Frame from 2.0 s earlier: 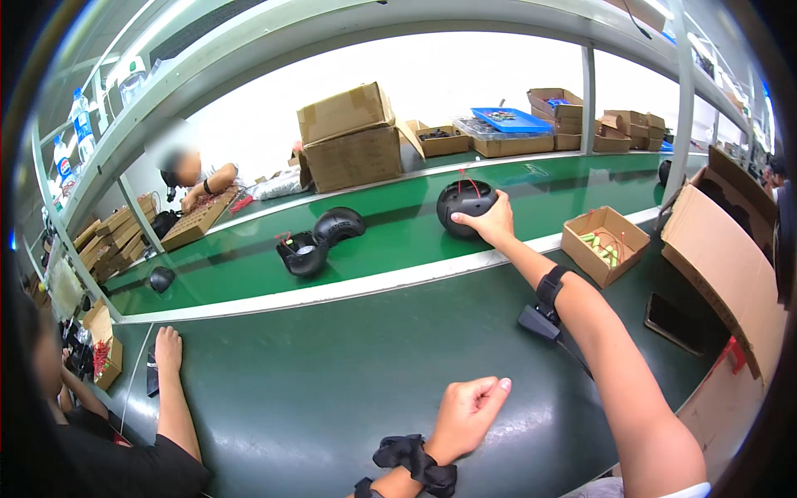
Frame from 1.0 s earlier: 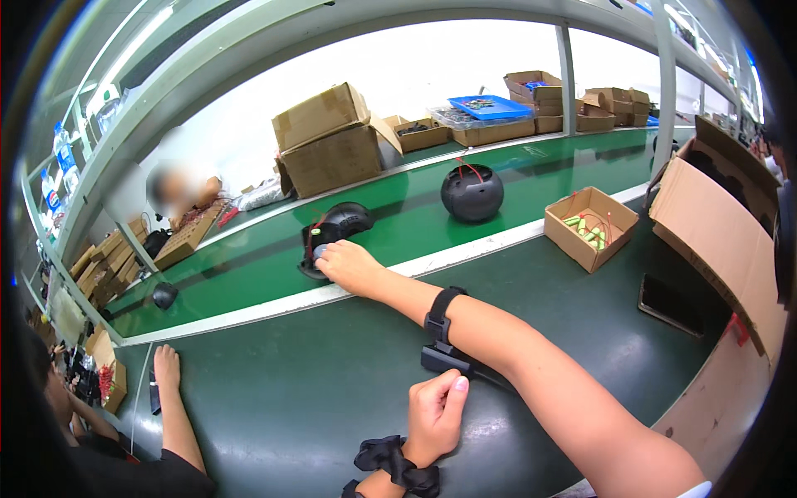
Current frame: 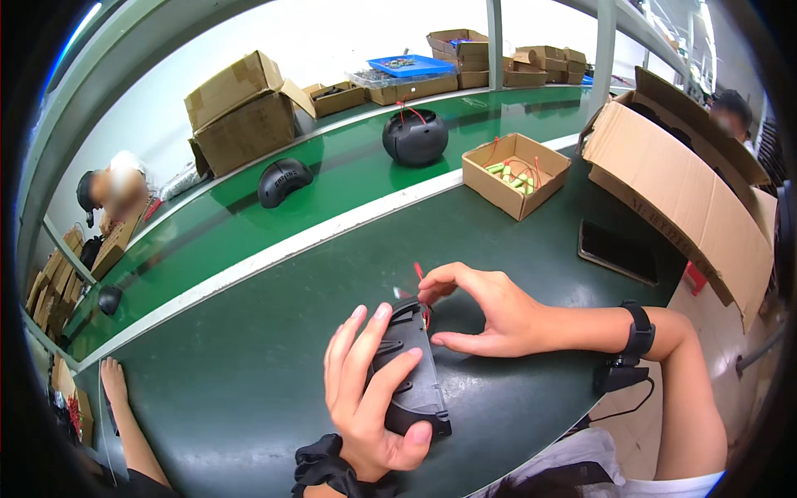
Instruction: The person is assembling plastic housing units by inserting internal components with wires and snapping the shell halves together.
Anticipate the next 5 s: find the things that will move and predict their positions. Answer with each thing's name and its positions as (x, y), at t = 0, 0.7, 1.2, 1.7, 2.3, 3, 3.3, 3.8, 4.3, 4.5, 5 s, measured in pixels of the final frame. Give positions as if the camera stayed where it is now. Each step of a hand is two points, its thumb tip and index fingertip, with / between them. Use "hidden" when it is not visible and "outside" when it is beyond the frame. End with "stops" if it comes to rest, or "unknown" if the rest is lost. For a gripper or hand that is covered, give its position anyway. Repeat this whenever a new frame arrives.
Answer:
black half shell with wires: (408, 371) (411, 367) (420, 365) (411, 361) (425, 395) (429, 379) (430, 384) (425, 387) (426, 391) (427, 388) (430, 378)
left hand: (435, 407)/(410, 353) (429, 400)/(418, 361) (409, 388)/(424, 346) (409, 391)/(427, 361) (433, 402)/(443, 365) (422, 397)/(432, 349) (419, 401)/(430, 351) (439, 407)/(448, 362) (431, 410)/(430, 352) (434, 405)/(434, 345) (455, 395)/(457, 350)
right hand: (438, 343)/(427, 289) (451, 374)/(457, 361) (435, 331)/(418, 274) (479, 327)/(483, 309) (458, 348)/(447, 323) (456, 346)/(426, 317) (455, 350)/(423, 321) (460, 348)/(433, 320) (455, 355)/(421, 317) (453, 354)/(422, 316) (456, 337)/(425, 301)

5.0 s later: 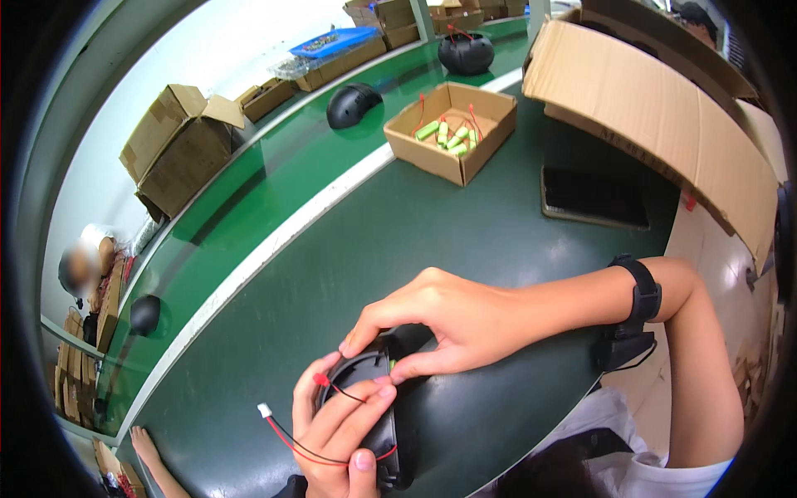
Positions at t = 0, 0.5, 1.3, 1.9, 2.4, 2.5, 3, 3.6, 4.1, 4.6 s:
black half shell with wires: (374, 415) (334, 393) (326, 406) (325, 401) (327, 409) (326, 411) (333, 413) (327, 406) (333, 410) (321, 418)
plain black half shell: (352, 106) (373, 100) (322, 151) (386, 399) (384, 410) (386, 412) (398, 411) (395, 416) (396, 421) (391, 430)
left hand: (375, 454)/(390, 390) (354, 442)/(359, 388) (333, 431)/(341, 380) (323, 425)/(331, 378) (333, 437)/(335, 389) (330, 440)/(334, 387) (339, 445)/(345, 392) (319, 446)/(286, 359) (303, 431)/(312, 382) (295, 442)/(314, 396)
right hand: (392, 371)/(348, 338) (336, 114)/(346, 87) (300, 134)/(302, 115) (374, 352)/(347, 320) (375, 369)/(348, 330) (373, 378)/(347, 331) (374, 384)/(347, 326) (383, 401)/(341, 326) (381, 410)/(337, 326) (372, 419)/(330, 325)

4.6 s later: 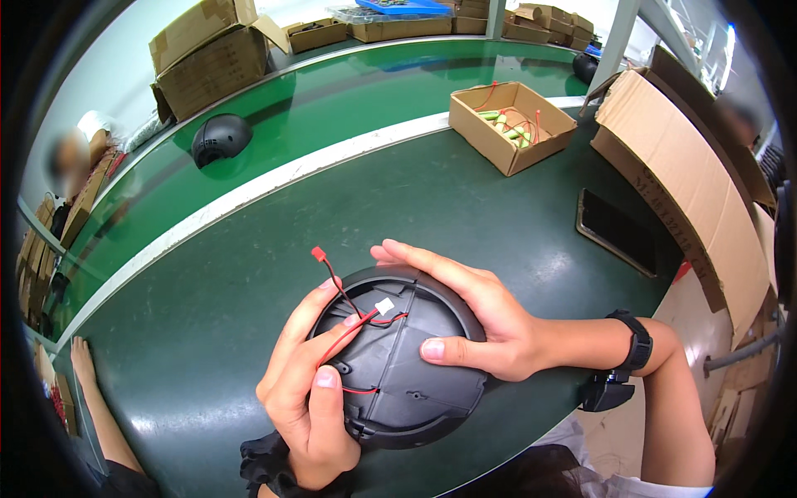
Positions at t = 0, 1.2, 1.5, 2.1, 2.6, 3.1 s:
black half shell with wires: (357, 347) (364, 320) (380, 315) (382, 313) (208, 142) (477, 68)
plain black half shell: (438, 367) (420, 366) (409, 380) (407, 376) (222, 180) (472, 103)
left hand: (333, 371)/(356, 318) (299, 427)/(310, 293) (294, 388)/(311, 290) (296, 356)/(320, 280) (293, 361)/(297, 337) (312, 339)/(318, 319)
right hand: (421, 353)/(393, 242) (446, 290)/(404, 254) (450, 334)/(417, 247) (443, 411)/(395, 253) (254, 199)/(274, 102) (286, 83)/(317, 43)

